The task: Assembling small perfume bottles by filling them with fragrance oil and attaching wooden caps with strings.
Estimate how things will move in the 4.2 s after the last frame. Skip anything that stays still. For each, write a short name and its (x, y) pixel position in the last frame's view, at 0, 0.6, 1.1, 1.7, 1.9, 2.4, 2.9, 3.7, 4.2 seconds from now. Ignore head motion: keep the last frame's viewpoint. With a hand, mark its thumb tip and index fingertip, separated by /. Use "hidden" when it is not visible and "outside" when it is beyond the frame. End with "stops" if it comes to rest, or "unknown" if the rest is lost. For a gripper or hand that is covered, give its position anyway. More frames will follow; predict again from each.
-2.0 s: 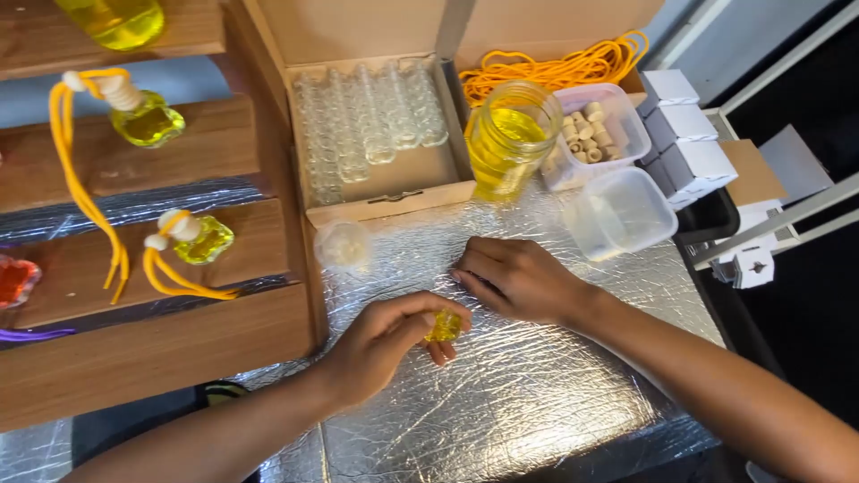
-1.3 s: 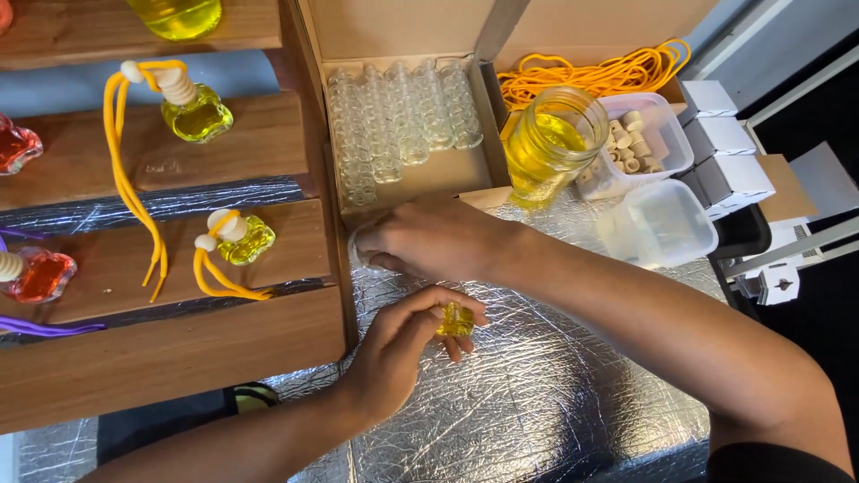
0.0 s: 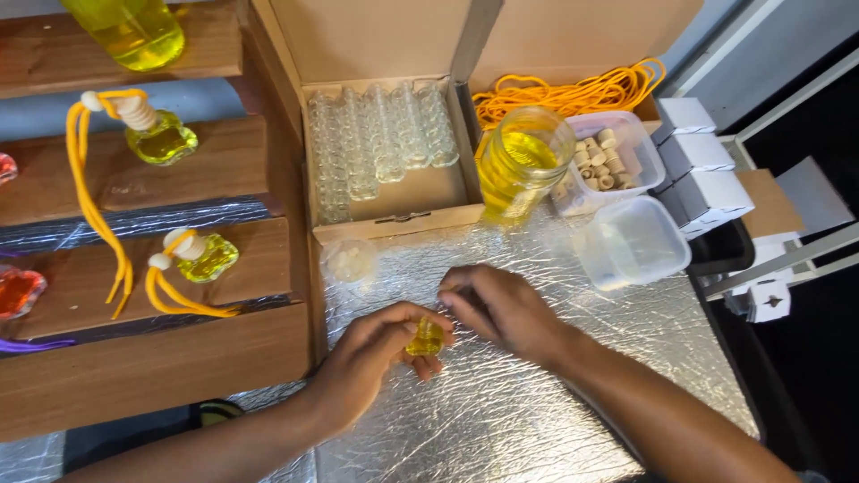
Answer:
small translucent plastic stopper: (442, 303) (429, 319) hidden hidden hidden hidden hidden hidden hidden
left hand: (418, 326)/(449, 331) (421, 325)/(448, 329) (425, 327)/(445, 333) (422, 321)/(450, 330) (422, 324)/(450, 328) (419, 320)/(449, 329) (425, 331)/(447, 324) (429, 350)/(448, 326) (428, 354)/(455, 344)
right hand: (448, 303)/(451, 290) (442, 330)/(438, 313) (444, 330)/(437, 315) (427, 380)/(440, 328) (427, 377)/(432, 318) (435, 362)/(430, 317) (436, 370)/(421, 310) (435, 350)/(435, 313) (422, 379)/(431, 316)

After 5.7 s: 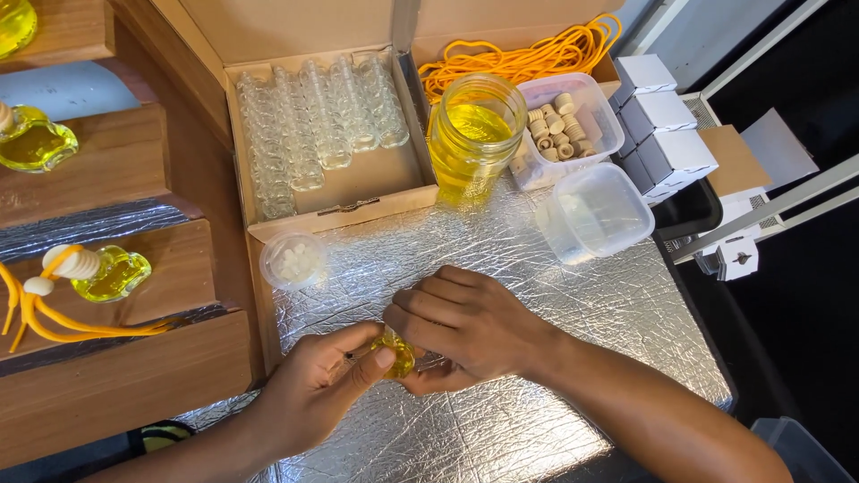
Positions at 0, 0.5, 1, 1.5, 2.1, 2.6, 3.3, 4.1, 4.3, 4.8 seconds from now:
small glass bottle of yellow oil: (395, 356) (393, 371) (390, 351) (392, 328) (424, 271) (466, 245) (439, 259) (442, 302) (414, 326) (418, 287)
gray and green cleaning cloth: (101, 456) (101, 456) (101, 456) (101, 456) (101, 456) (101, 456) outside (439, 349) (422, 350) (424, 352)
left hand: (390, 355)/(400, 373) (396, 367)/(398, 383) (372, 340)/(377, 372) (389, 341)/(402, 331) (397, 368)/(400, 308) (427, 443)/(441, 424) outside/(274, 477) (410, 324)/(416, 298) (379, 323)/(398, 289) (391, 302)/(379, 316)
right hand: (391, 365)/(391, 326) (388, 376)/(389, 343) (381, 374)/(396, 327) (388, 365)/(388, 303) (410, 299)/(429, 240) (437, 270)/(472, 212) (420, 291)/(431, 228) (430, 328)/(421, 279) (404, 346)/(400, 297) (414, 314)/(415, 262)

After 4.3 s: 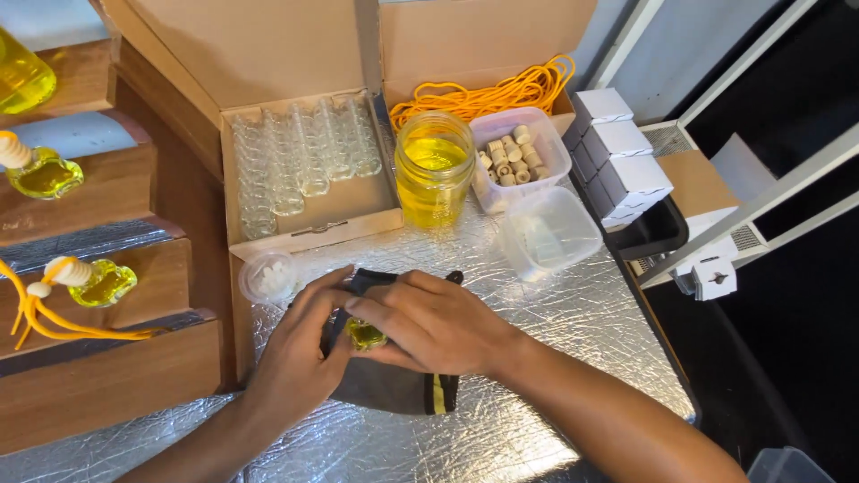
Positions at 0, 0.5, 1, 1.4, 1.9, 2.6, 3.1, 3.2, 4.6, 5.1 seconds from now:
small glass bottle of yellow oil: (365, 331) (379, 298) (364, 321) (367, 320) (361, 310) (354, 308) (346, 312) (348, 311) (354, 317) (364, 313)
left hand: (345, 332)/(362, 300) (355, 312)/(346, 325) (311, 302)/(340, 301) (334, 309)/(345, 286) (337, 312)/(352, 299) (344, 320)/(354, 321) (349, 323)/(352, 324) (345, 323)/(351, 332) (348, 320)/(361, 322) (345, 322)/(356, 325)
right hand: (358, 350)/(350, 304) (376, 324)/(375, 275) (368, 353)/(360, 300) (379, 346)/(362, 296) (384, 334)/(362, 310) (376, 320)/(339, 293) (383, 318)/(332, 302) (382, 314)/(336, 297) (355, 348)/(336, 320) (359, 330)/(363, 304)

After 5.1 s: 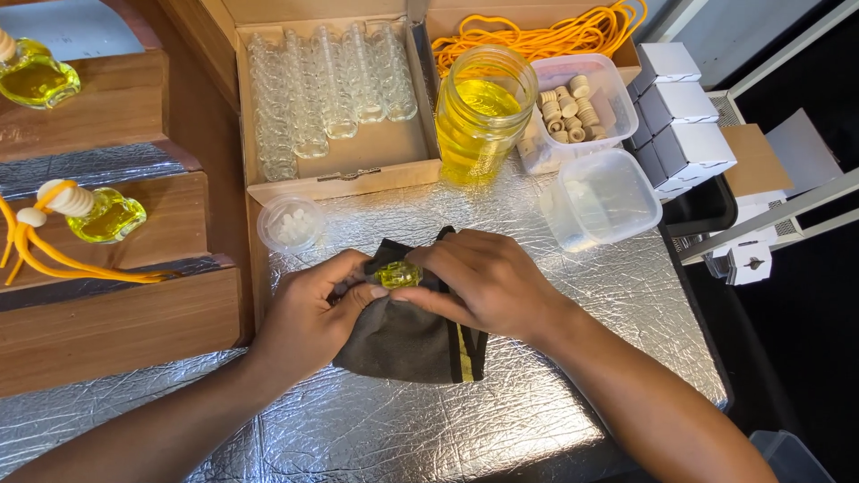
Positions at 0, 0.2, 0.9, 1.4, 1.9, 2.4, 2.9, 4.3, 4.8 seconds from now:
small glass bottle of yellow oil: (399, 275) (400, 274) (390, 306) (406, 258) (402, 281) (407, 287) (401, 282) (409, 299) (405, 293)
gray and green cleaning cloth: (409, 329) (408, 327) (398, 308) (415, 276) (405, 270) (403, 291) (404, 290) (410, 296) (408, 308)
small translucent plastic stopper: hidden hidden (389, 289) (408, 243) (408, 269) (409, 272) (401, 268) hidden hidden
left hand: (374, 282)/(386, 287) (369, 285)/(375, 302) (348, 259)/(364, 257) (368, 288)/(369, 229) (385, 312)/(400, 294) (380, 306)/(395, 301) (379, 312)/(392, 293) (364, 305)/(389, 298) (391, 317)/(397, 302)
right hand: (395, 293)/(401, 264) (395, 282)/(406, 266) (410, 323)/(397, 296) (416, 281)/(415, 254) (413, 302)/(416, 285) (414, 315)/(416, 292) (412, 314)/(414, 290) (410, 283)/(404, 274) (398, 295)/(404, 288)

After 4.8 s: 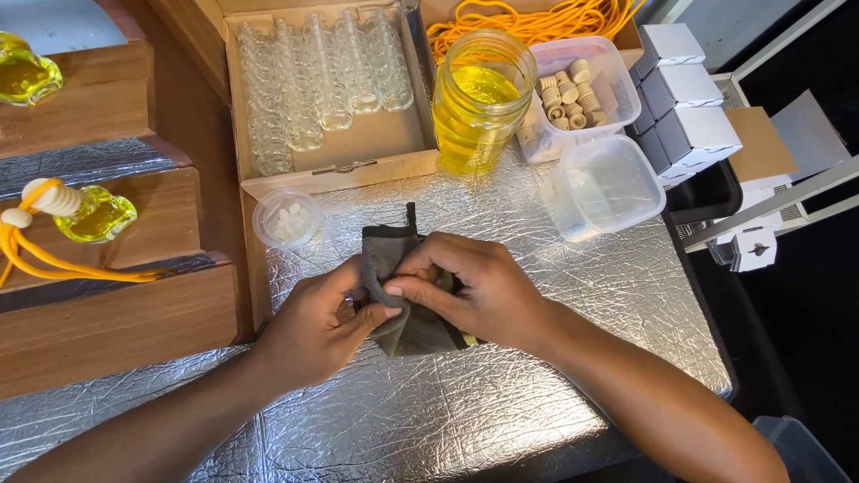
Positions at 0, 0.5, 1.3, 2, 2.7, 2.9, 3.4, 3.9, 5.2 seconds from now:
gray and green cleaning cloth: (407, 302) (404, 299) (393, 281) (403, 300) (399, 303) (400, 299) (399, 300) (400, 300) (391, 286)
left hand: (389, 312)/(395, 297) (397, 310)/(397, 277) (366, 279)/(385, 282) (394, 305)/(394, 290) (391, 305)/(394, 279) (387, 299)/(386, 288) (393, 304)/(393, 284) (391, 303)/(395, 284) (377, 289)/(392, 267)
right hand: (395, 289)/(402, 282) (406, 294)/(397, 277) (411, 270)/(430, 269) (395, 282)/(404, 265) (404, 282)/(391, 264) (402, 282)/(390, 264) (405, 282)/(393, 268) (406, 282)/(389, 266) (405, 305)/(412, 257)

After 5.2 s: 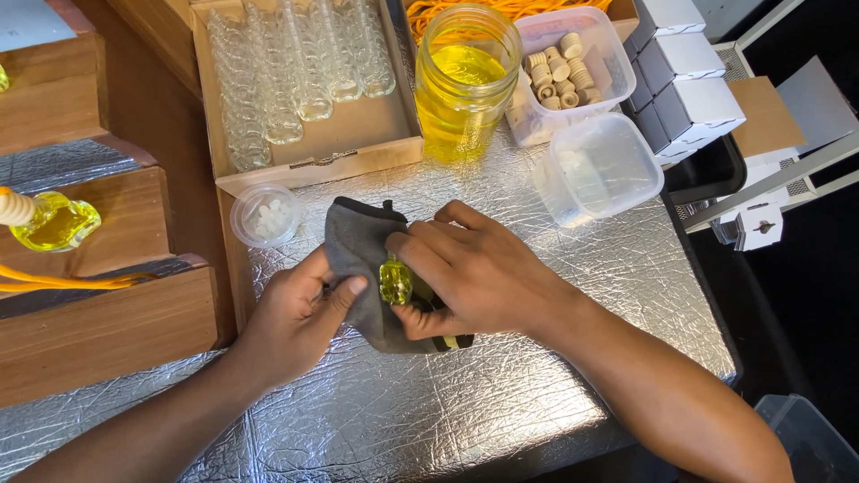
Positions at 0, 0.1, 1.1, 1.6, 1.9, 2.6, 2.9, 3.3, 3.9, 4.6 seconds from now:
small glass bottle of yellow oil: (395, 282) (391, 279) (380, 269) (383, 279) (382, 278) (384, 279) (386, 282) (384, 266) (382, 274) (383, 278)
left hand: (363, 286)/(380, 262) (373, 295)/(378, 263) (368, 284)/(373, 273) (352, 277)/(369, 268) (352, 280)/(373, 255) (357, 287)/(379, 262) (358, 286)/(379, 263) (362, 286)/(380, 266) (351, 290)/(361, 304) (359, 288)/(386, 262)
right hand: (391, 302)/(396, 251) (381, 311)/(390, 253) (379, 306)/(376, 249) (380, 303)/(373, 251) (376, 300)/(372, 250) (379, 306)/(372, 253) (380, 306)/(370, 252) (374, 293)/(379, 233) (378, 310)/(380, 243) (379, 312)/(372, 249)

